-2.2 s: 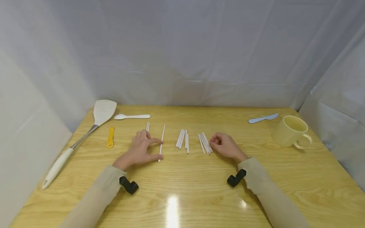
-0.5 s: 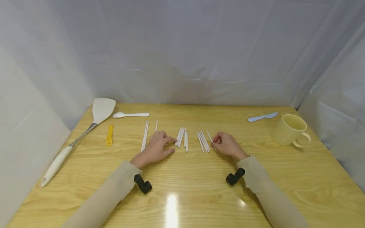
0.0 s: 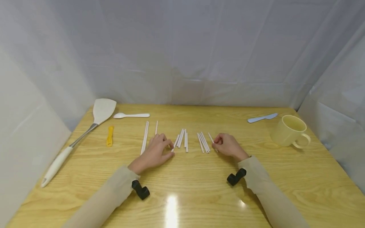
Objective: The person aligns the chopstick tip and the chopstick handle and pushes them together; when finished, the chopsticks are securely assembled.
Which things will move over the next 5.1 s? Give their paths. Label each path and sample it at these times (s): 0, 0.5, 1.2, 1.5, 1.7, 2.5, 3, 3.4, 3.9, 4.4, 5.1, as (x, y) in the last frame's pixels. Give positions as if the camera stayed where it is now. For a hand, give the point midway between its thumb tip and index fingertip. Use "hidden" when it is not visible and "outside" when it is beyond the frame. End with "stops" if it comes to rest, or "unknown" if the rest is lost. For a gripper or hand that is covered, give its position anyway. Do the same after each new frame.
pale pink chopstick handle: (176, 143) (175, 143) (179, 139) (186, 142) (189, 145) (196, 152) (197, 152) (197, 153) (197, 154) (197, 154) (199, 162)
pale pink chopstick tip: (212, 141) (212, 139) (213, 134) (209, 133) (209, 134) (209, 130) (209, 131) (207, 132) (206, 132) (205, 132) (201, 135)
left hand: (170, 150) (167, 149) (172, 142) (178, 148) (181, 153) (191, 159) (190, 160) (192, 160) (191, 160) (191, 161) (196, 160)
right hand: (208, 143) (208, 143) (210, 140) (205, 137) (202, 138) (199, 133) (199, 134) (199, 135) (198, 136) (198, 137) (195, 140)

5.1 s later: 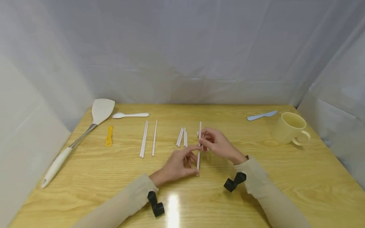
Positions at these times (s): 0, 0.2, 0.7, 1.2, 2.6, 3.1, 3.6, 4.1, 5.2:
pale pink chopstick handle: (198, 161) (197, 161) (183, 152) (167, 147) (158, 146) stops
pale pink chopstick tip: (200, 134) (199, 134) (183, 127) (165, 123) (158, 129) stops
left hand: (196, 159) (194, 158) (180, 150) (165, 144) (157, 145) (154, 145) (159, 141) (172, 145) (172, 148)
right hand: (194, 139) (193, 137) (200, 135) (204, 136) (205, 141) stops

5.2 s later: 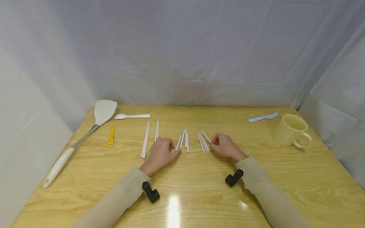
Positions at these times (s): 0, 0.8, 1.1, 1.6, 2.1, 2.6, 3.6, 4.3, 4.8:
pale pink chopstick handle: (179, 143) (188, 141) (193, 145) (194, 152) (196, 153) (197, 153) (196, 154) (197, 154) (199, 159)
pale pink chopstick tip: (206, 137) (207, 130) (205, 131) (206, 127) (205, 131) (204, 130) (202, 131) (203, 131) (199, 132)
left hand: (173, 149) (178, 147) (185, 151) (190, 160) (191, 161) (191, 161) (191, 162) (192, 162) (195, 158)
right hand: (207, 143) (203, 134) (199, 139) (198, 135) (196, 135) (195, 135) (194, 138) stops

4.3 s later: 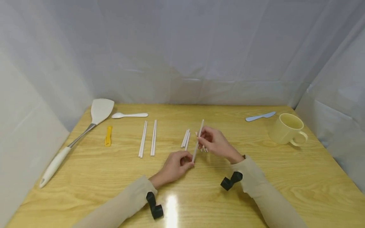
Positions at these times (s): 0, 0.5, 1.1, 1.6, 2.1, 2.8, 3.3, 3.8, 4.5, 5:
pale pink chopstick handle: (194, 153) (197, 158) (192, 157) (172, 143) (169, 147) (165, 147) stops
pale pink chopstick tip: (201, 130) (197, 131) (193, 131) (172, 120) (166, 129) stops
left hand: (190, 161) (193, 157) (189, 154) (170, 141) (167, 146) (163, 147) (168, 141) (178, 149) (174, 149) (176, 152)
right hand: (192, 138) (191, 139) (192, 138) (197, 136) (200, 136) (200, 142) (202, 142) stops

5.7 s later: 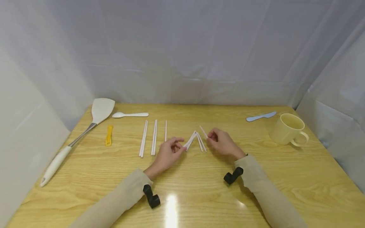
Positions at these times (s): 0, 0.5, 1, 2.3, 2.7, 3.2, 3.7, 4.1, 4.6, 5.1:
pale pink chopstick handle: (189, 142) (192, 147) (193, 153) (195, 153) (195, 154) (195, 154) (194, 158) (195, 162) (186, 156) (176, 152)
pale pink chopstick tip: (204, 133) (206, 130) (206, 129) (201, 130) (200, 131) (200, 132) (198, 132) (196, 135) (187, 129) (177, 132)
left hand: (181, 145) (187, 154) (189, 161) (190, 162) (190, 163) (190, 163) (189, 155) (193, 157) (184, 150) (175, 147)
right hand: (203, 138) (199, 135) (196, 131) (193, 135) (191, 137) (191, 138) (190, 139) (189, 140) (192, 136) (198, 136)

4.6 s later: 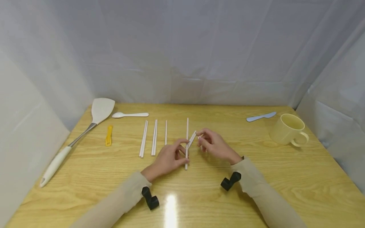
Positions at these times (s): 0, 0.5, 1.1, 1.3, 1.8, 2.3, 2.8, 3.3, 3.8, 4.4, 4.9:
pale pink chopstick handle: (186, 156) (176, 152) (172, 150) (170, 148) (167, 147) hidden hidden hidden hidden hidden (168, 141)
pale pink chopstick tip: (188, 129) (177, 132) (172, 131) (169, 130) stops
pale pink chopstick tip: hidden (202, 142) (202, 142) (202, 142) (204, 141) (204, 140) (204, 139) (205, 139) (205, 139) (206, 135) (204, 133)
left hand: (184, 150) (175, 147) (170, 147) (168, 146) (166, 144) (174, 143) (184, 147) (180, 145) (178, 147) (178, 139) (185, 148)
right hand: (192, 137) (198, 136) (199, 143) (199, 143) (201, 143) (200, 142) (201, 142) (202, 141) (203, 143) (205, 140) (199, 137)

